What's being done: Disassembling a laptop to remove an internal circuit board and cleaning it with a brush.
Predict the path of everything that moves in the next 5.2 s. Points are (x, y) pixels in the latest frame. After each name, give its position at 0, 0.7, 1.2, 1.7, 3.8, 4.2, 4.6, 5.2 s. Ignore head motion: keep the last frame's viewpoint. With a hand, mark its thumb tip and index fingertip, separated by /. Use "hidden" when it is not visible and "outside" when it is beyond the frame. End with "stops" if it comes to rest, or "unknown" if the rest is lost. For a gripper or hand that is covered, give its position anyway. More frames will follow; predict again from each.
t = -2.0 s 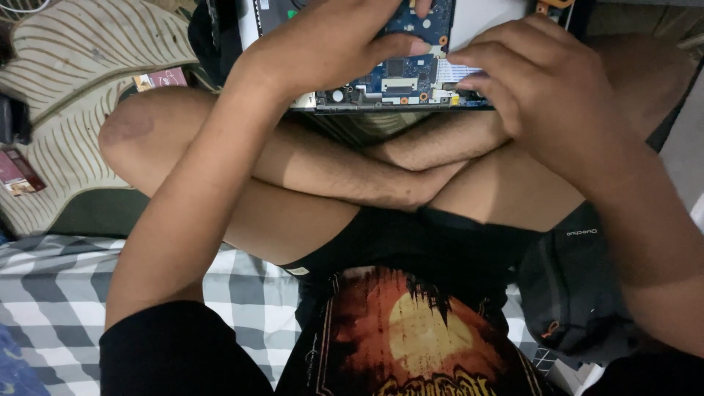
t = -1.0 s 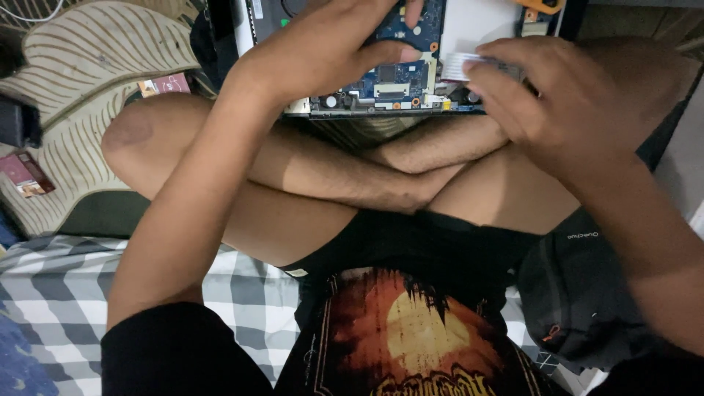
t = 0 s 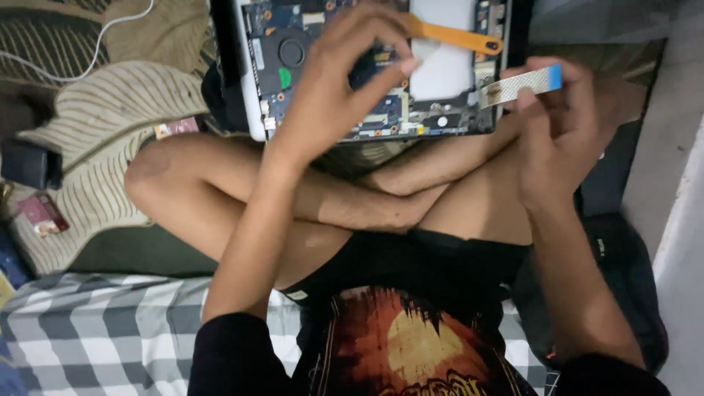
small blue circuit board with white ribbon cable: (487, 73) (487, 66) (489, 70) (488, 67) (496, 50) (493, 46) stops
left hand: (417, 66)/(410, 59) (453, 130)/(450, 95) (445, 108)/(449, 98) (444, 103)/(449, 95) (448, 113)/(458, 101) (439, 114)/(457, 109) stops
right hand: (525, 91)/(533, 69) (547, 100)/(530, 76) (486, 105)/(494, 91) (483, 101)/(490, 91) unknown

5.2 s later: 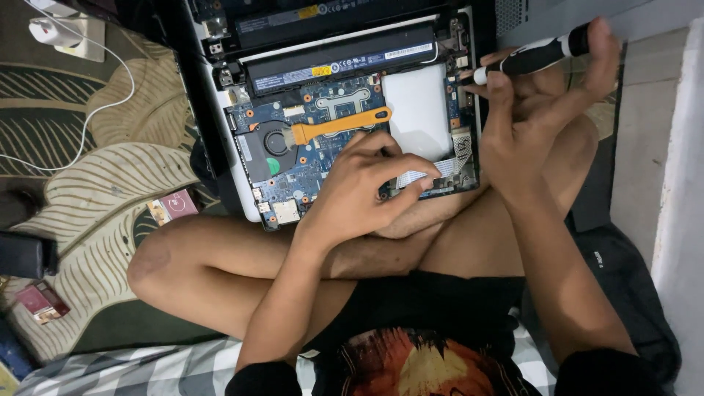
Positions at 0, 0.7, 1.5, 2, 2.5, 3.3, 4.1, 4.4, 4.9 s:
black and white screwdriver: (528, 58) (490, 77) (488, 80) (497, 74) (506, 71) (504, 64) (502, 55) (497, 65) (498, 62)
right hand: (508, 73)/(593, 43) (464, 89)/(531, 61) (469, 91)/(513, 68) (469, 97)/(536, 63) (475, 88)/(554, 47) (471, 83)/(548, 40) (472, 82)/(533, 33) (469, 89)/(532, 42) (471, 89)/(497, 55)

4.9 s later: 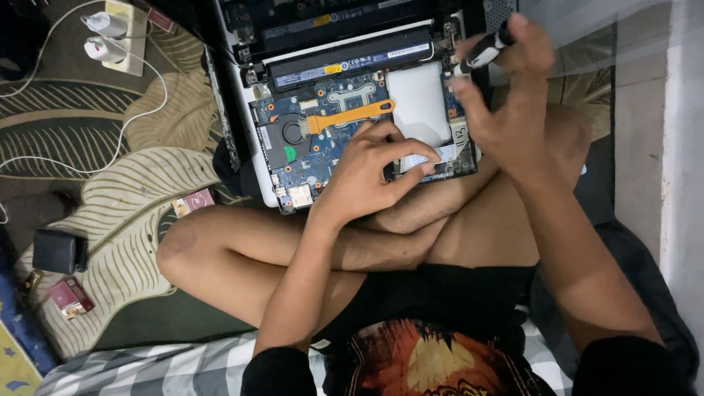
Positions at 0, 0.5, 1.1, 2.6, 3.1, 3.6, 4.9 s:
black and white screwdriver: (482, 53) (481, 48) (525, 83) (531, 132) hidden hidden (504, 137)
left hand: (427, 166)/(437, 160) (428, 167)/(437, 160) (434, 162)/(431, 144) (428, 158)/(418, 158) (426, 165)/(428, 157) (421, 164)/(426, 159) (438, 93)/(448, 76)
right hand: (461, 78)/(481, 46) (454, 72)/(509, 18) (484, 99)/(584, 51) (486, 123)/(494, 109) outside unknown

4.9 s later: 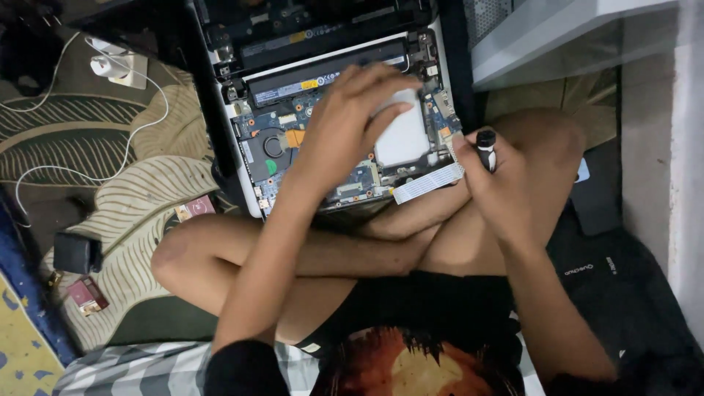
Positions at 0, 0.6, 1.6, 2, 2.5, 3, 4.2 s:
small blue circuit board with white ribbon cable: (443, 129) (445, 115) (441, 113) (440, 116) (440, 117) (441, 116) (394, 105)
black and white screwdriver: (486, 148) (495, 137) (482, 117) (482, 117) (478, 118) (480, 117) (462, 115)
left hand: (410, 108)/(420, 92) (420, 98)/(423, 84) (412, 82)/(415, 86) (407, 85)/(415, 86) (413, 79)/(420, 86) (409, 79)/(420, 85) (378, 146)/(382, 112)
right hand: (460, 138)/(455, 157) (464, 127)/(460, 137) (453, 109)/(451, 119) (456, 113)/(450, 122) (456, 115)/(454, 128) (455, 113)/(454, 128) (430, 118)/(427, 125)

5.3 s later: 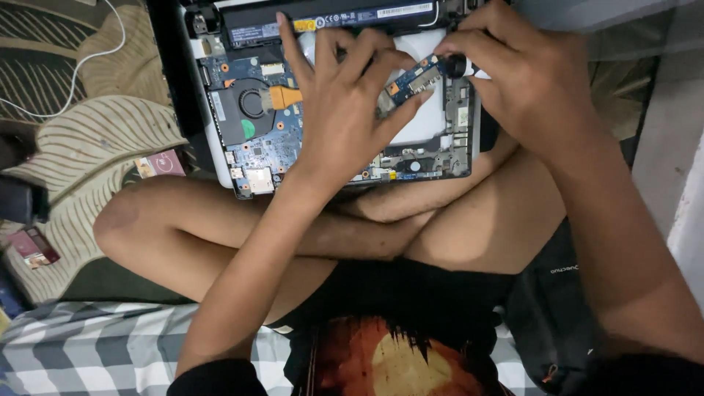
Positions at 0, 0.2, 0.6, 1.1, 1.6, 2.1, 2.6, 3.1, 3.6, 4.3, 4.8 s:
small blue circuit board with white ribbon cable: (414, 84) (414, 81) (415, 77) (415, 80) (413, 78) (412, 78) (413, 78) (415, 78) (413, 81) (421, 75) (450, 65)
black and white screwdriver: (464, 68) (481, 63) (492, 55) (484, 66) (484, 66) (484, 67) (473, 78) (471, 80) (473, 78) (504, 77) (507, 77)
left hand: (435, 88)/(406, 66) (434, 86)/(408, 67) (434, 82)/(407, 67) (433, 83)/(406, 70) (430, 82)/(411, 67) (428, 84)/(412, 65) (425, 81)/(411, 63) (425, 83)/(411, 67) (425, 83)/(402, 80) (433, 88)/(410, 72) (435, 99)/(437, 76)
right hand: (451, 48)/(442, 42) (469, 47)/(445, 42) (451, 43)/(448, 38) (462, 54)/(444, 43) (483, 47)/(445, 44) (468, 49)/(445, 50) (469, 63)/(448, 45) (449, 75)/(449, 45) (456, 69)/(449, 49) (469, 62)/(465, 57) (466, 63)/(466, 95)

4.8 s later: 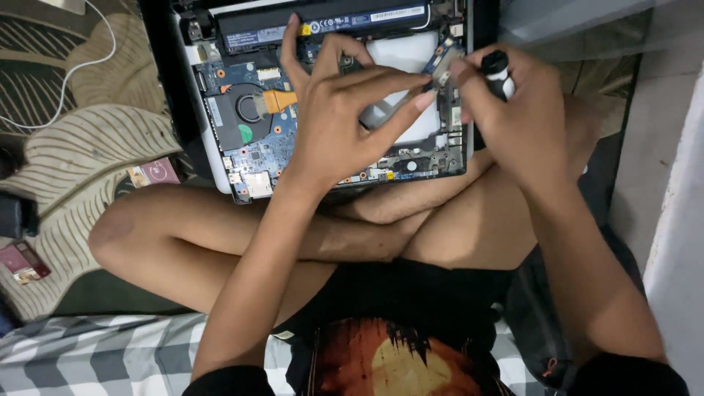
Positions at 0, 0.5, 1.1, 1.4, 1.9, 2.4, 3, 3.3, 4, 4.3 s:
small blue circuit board with white ribbon cable: (443, 64) (476, 66) (481, 83) (477, 78) (480, 65) (475, 85) (476, 81) (476, 78) (485, 67) (485, 64)
black and white screwdriver: (498, 75) (533, 56) (530, 81) (521, 86) (536, 77) (526, 76) (525, 67) (526, 66) (536, 94) (534, 96)
left hand: (430, 97)/(431, 75) (426, 96)/(423, 87) (450, 64)/(467, 44) (461, 51)/(469, 47) (461, 46)/(474, 34) (456, 41)/(465, 38) (444, 28)/(451, 44) (442, 28)/(453, 43) (455, 39)/(458, 46) (452, 37)/(458, 48)
right hand: (458, 62)/(459, 94) (502, 51)/(493, 56) (495, 72)/(488, 69) (486, 83)/(488, 64) (492, 77)/(482, 88) (489, 89)/(482, 92) (495, 84)/(481, 81) (498, 82)/(478, 79) (479, 85)/(495, 55) (480, 85)/(497, 53)

